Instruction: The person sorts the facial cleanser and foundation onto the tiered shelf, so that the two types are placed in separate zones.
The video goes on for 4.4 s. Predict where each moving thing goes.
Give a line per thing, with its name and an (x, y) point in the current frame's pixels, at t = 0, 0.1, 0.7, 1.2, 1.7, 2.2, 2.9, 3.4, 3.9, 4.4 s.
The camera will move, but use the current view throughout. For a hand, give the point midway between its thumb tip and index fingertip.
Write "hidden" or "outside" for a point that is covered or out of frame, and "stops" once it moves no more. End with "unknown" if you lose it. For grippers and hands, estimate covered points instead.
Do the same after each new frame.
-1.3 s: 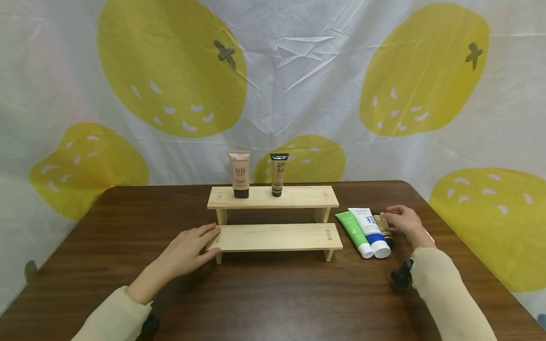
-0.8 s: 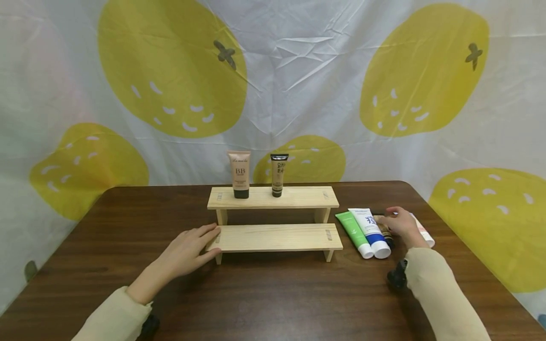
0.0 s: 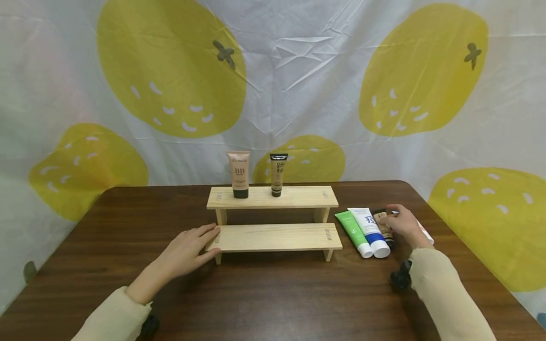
gold foundation tube with black cap: (384, 230) (385, 229) (387, 227) (389, 227) (390, 228) (389, 227) (390, 219) (385, 210) (378, 201) (370, 192)
right hand: (380, 211) (381, 210) (382, 206) (385, 207) (384, 206) (385, 205) (387, 198) (384, 191) (378, 181) (371, 173)

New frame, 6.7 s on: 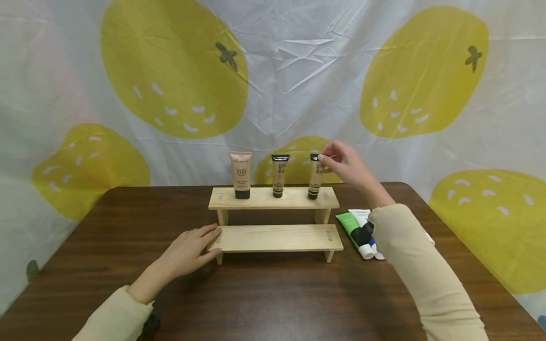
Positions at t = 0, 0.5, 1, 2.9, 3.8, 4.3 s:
right hand: (320, 157) (315, 158) (315, 158) (358, 179) (388, 195) (396, 201)

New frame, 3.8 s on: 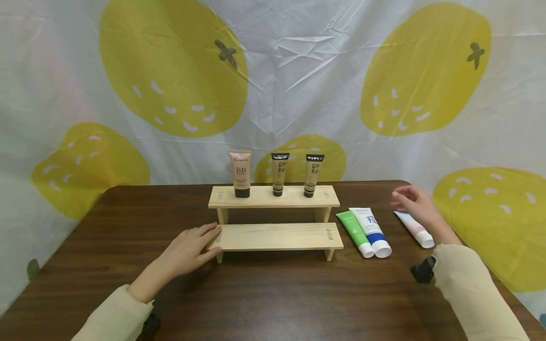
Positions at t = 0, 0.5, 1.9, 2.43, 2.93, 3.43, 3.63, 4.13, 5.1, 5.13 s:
pale blue and pink cleanser tube: (415, 229) (415, 229) (415, 229) (413, 230) (411, 230) (409, 233) (408, 232) (407, 230) (397, 224) (396, 224)
right hand: (389, 193) (397, 200) (409, 211) (406, 215) (407, 212) (406, 208) (405, 207) (404, 206) (395, 200) (395, 200)

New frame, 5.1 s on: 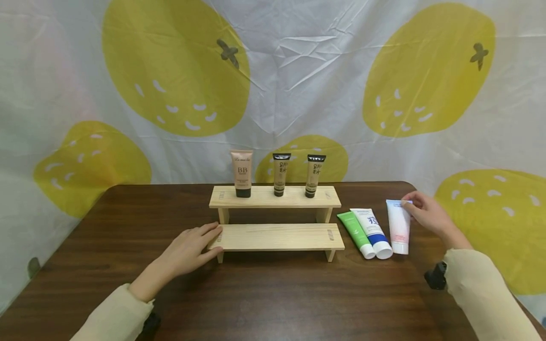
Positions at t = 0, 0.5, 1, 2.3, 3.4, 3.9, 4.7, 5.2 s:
pale blue and pink cleanser tube: (399, 225) (397, 220) (393, 214) (374, 215) (351, 219) (332, 223) (299, 227) (276, 222)
right hand: (397, 201) (397, 196) (394, 190) (380, 193) (359, 196) (338, 198) (305, 201) (284, 196)

